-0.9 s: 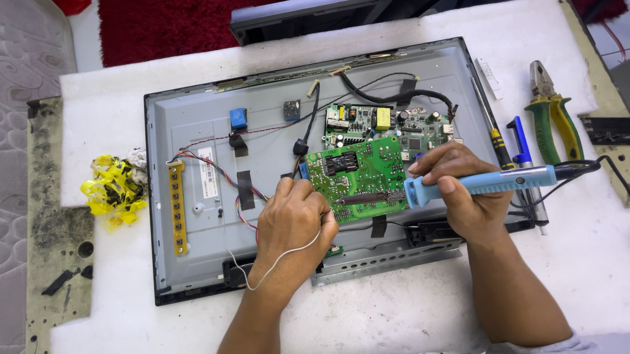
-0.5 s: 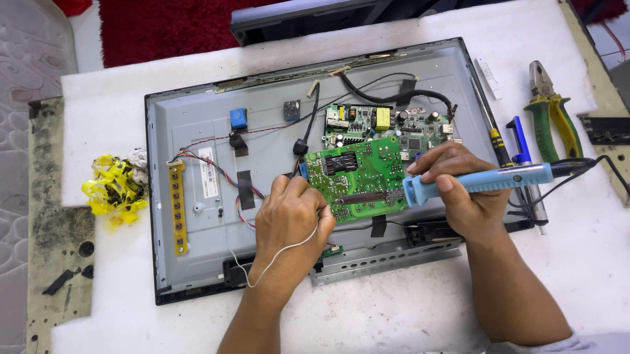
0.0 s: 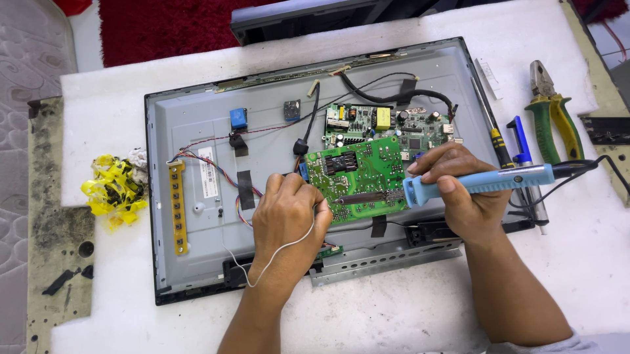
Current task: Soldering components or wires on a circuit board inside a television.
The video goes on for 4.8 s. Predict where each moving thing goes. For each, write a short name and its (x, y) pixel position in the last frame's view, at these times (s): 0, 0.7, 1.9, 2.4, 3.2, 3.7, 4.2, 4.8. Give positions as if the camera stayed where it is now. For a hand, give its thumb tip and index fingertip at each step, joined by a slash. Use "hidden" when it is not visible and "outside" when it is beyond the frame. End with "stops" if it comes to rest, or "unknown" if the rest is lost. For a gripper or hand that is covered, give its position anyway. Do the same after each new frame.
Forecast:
right hand: (440, 175)/(424, 180) (447, 178)/(427, 178) (445, 177)/(425, 178) (445, 176)/(425, 178) (439, 182)/(419, 183) (431, 184)/(418, 185) (430, 184)/(417, 186) (432, 176)/(418, 180)

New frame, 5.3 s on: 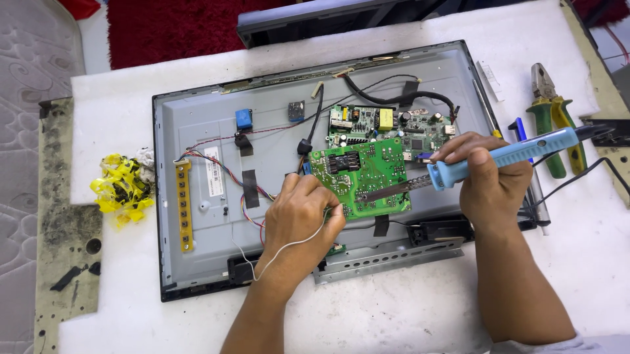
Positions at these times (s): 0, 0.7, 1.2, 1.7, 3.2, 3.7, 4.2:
light blue soldering iron: (484, 162) (478, 167) (477, 169) (481, 168) (496, 146) (506, 160) (497, 168)
silver solder wire: (290, 244) (294, 245) (296, 246) (297, 246) (270, 226) (279, 220) (272, 220)
left hand: (337, 208)/(332, 211) (337, 213)/(334, 215) (336, 213)/(333, 216) (341, 213)/(336, 216) (308, 192)/(305, 192) (318, 190)/(314, 189) (313, 187)/(310, 187)
right hand: (476, 151)/(454, 163) (470, 153)/(446, 168) (460, 163)/(441, 170) (472, 157)/(448, 167) (496, 123)/(460, 141) (515, 141)/(476, 153) (519, 151)/(478, 160)

